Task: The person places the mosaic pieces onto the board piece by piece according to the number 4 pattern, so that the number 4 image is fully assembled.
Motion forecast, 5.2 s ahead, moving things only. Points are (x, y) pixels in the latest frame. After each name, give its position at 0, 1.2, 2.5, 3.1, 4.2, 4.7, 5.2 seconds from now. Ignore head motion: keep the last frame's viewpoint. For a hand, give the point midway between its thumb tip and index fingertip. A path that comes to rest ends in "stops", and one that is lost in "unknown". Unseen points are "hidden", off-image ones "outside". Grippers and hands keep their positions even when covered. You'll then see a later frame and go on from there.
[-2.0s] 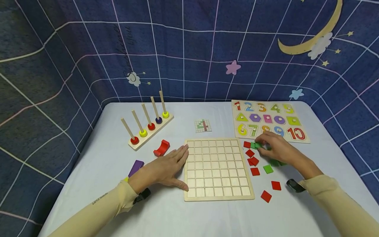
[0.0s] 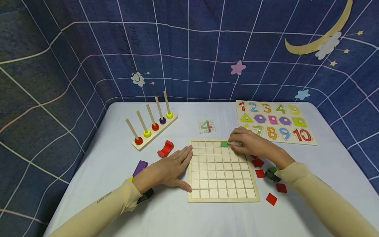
green square mosaic tile: hidden (259, 147) (223, 149) (218, 150) stops
right hand: (227, 145) (253, 151) (220, 151) (215, 153) (217, 152) (231, 152) (253, 153)

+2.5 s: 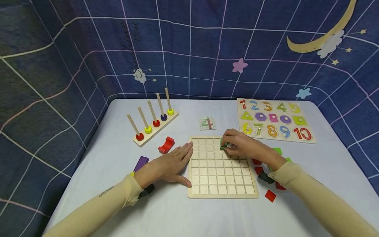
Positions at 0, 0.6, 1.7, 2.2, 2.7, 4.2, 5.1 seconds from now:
lime green square mosaic tile: (277, 151) (277, 151) (277, 151) hidden hidden (268, 150) (218, 152)
right hand: (221, 148) (215, 150) (217, 149) (231, 149) (253, 151) (259, 153) (213, 154)

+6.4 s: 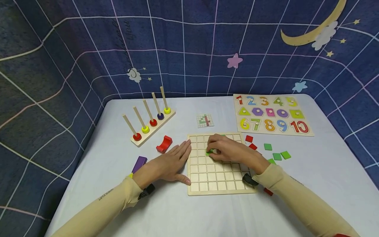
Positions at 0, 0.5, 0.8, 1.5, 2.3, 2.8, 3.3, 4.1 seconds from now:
right hand: (205, 154) (211, 152) (222, 150) (253, 149) (263, 151) (263, 151) (278, 155) (274, 154)

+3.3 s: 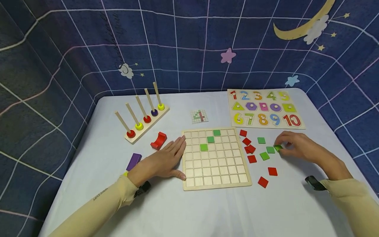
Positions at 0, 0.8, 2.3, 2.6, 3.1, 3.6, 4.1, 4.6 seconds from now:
lime green square mosaic tile: (278, 148) (273, 145) (198, 154) stops
right hand: (271, 149) (267, 148) (193, 155) (192, 157) (194, 159) (196, 159) (215, 151) (240, 146)

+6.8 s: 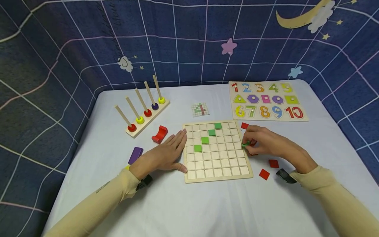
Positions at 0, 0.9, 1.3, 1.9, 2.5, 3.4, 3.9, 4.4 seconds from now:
green square mosaic tile: (245, 145) (200, 157) stops
right hand: (242, 148) (198, 158) (196, 160) (196, 160) (196, 160) (230, 158) (255, 155) (259, 153)

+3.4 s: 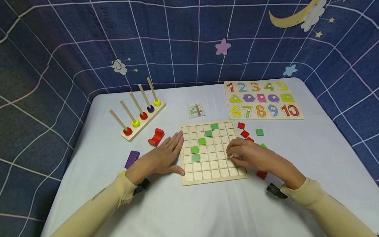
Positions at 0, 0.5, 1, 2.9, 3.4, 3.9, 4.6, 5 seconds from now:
lime green square mosaic tile: (264, 146) (264, 146) (264, 148) (214, 153) (206, 156) stops
right hand: (227, 158) (252, 155) (257, 153) (211, 156) (202, 159) (202, 160) (202, 160) (210, 154)

